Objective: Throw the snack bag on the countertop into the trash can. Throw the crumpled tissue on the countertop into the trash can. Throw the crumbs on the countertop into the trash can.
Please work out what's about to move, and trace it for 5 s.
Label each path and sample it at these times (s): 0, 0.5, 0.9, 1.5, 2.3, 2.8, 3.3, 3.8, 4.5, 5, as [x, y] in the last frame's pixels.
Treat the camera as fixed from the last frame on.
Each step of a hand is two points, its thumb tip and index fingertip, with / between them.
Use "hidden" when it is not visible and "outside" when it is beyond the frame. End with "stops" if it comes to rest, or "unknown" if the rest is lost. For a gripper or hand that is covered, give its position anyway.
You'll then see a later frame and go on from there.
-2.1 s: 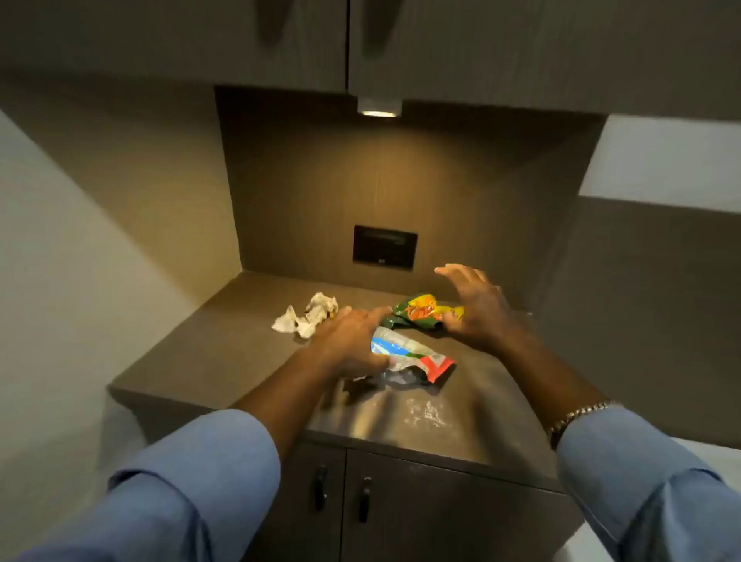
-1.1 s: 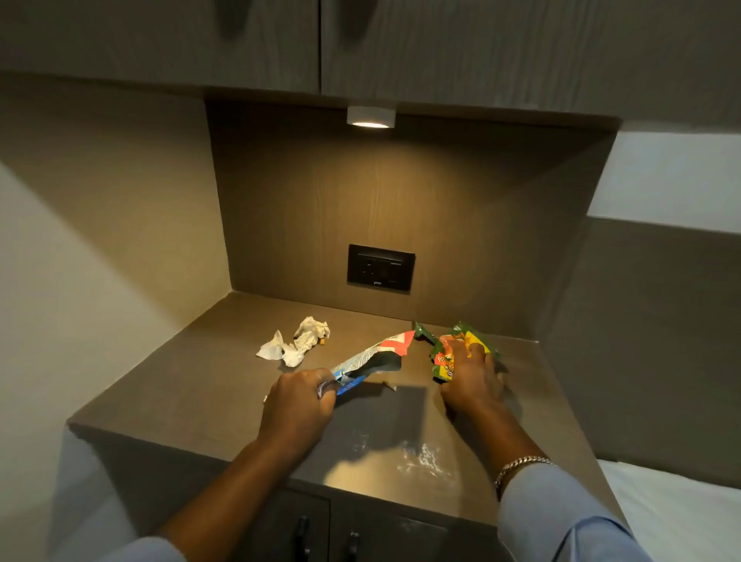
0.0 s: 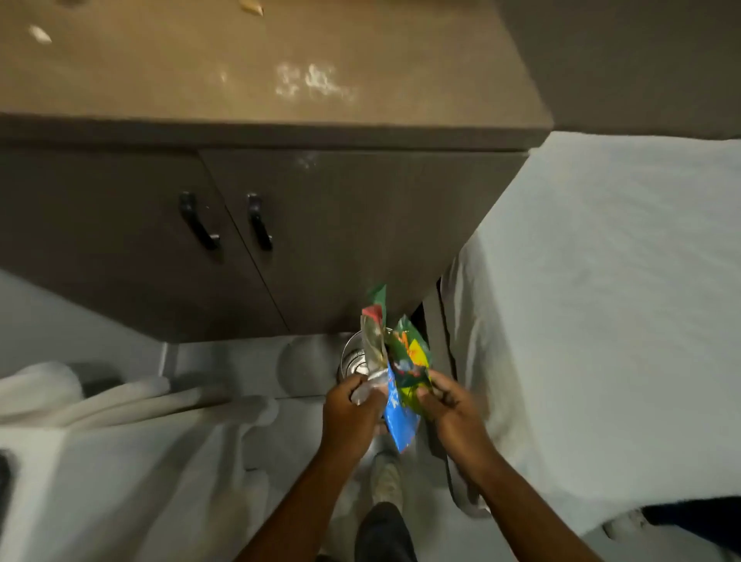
blue, silver and red snack bag: [384, 377] [373, 359] stops
green and yellow snack bag: [410, 359] [389, 361] hidden hidden hidden hidden hidden hidden hidden hidden
crumpled white tissue: outside outside outside outside outside [349, 244] [374, 369] [381, 386] hidden hidden
small white crumb: [39, 35] [39, 35] [39, 35] [39, 35] [39, 35] [39, 35] [39, 35] [39, 35] [14, 12] outside
left hand: [382, 394]/[384, 396] [367, 369]/[361, 376] [366, 300]/[364, 290] outside outside [333, 254]/[337, 230] [378, 369]/[372, 360] [347, 353]/[352, 330] [39, 38]/[63, 14] outside
right hand: [418, 395]/[407, 373] [402, 380]/[402, 366] [418, 298]/[409, 286] outside outside [345, 239]/[339, 221] [377, 380]/[376, 366] [402, 335]/[390, 311] [239, 5]/outside outside

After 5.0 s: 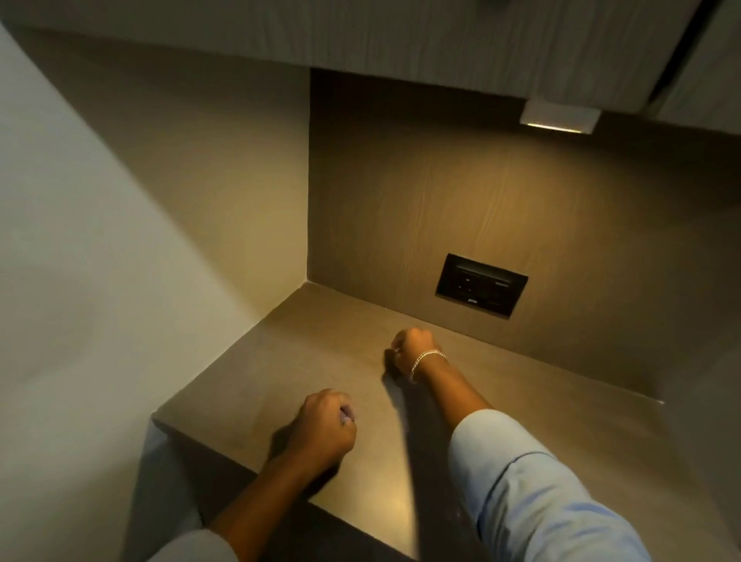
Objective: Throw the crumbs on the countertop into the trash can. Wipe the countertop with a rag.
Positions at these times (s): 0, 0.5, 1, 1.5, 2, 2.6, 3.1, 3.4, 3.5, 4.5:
left hand: [347, 415]/[357, 419] outside outside outside outside outside outside outside outside outside
right hand: [395, 355]/[395, 351] [457, 519]/[453, 513] outside outside outside outside outside outside outside outside

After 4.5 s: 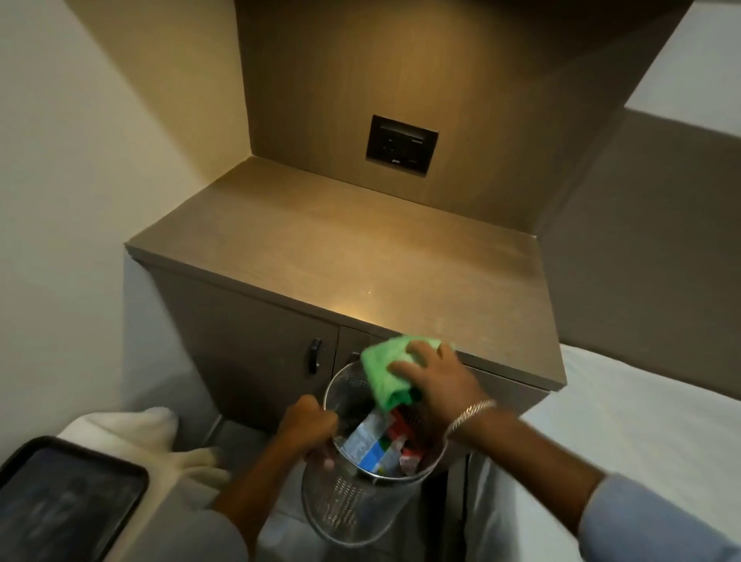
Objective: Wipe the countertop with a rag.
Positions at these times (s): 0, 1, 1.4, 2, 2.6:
green rag: [394, 369] [435, 311] [390, 497] [382, 533] [134, 533]
metal mesh trash can: [373, 452] [388, 444] [404, 482] [382, 517] [382, 517]
left hand: [330, 426]/[326, 428] [352, 431]/[341, 424] [370, 498]/[361, 484] [360, 540]/[338, 538] [96, 559]/[82, 529]
right hand: [405, 408]/[390, 366] [459, 328]/[442, 311] [415, 507]/[405, 495] [403, 553]/[391, 525] [142, 512]/[156, 476]

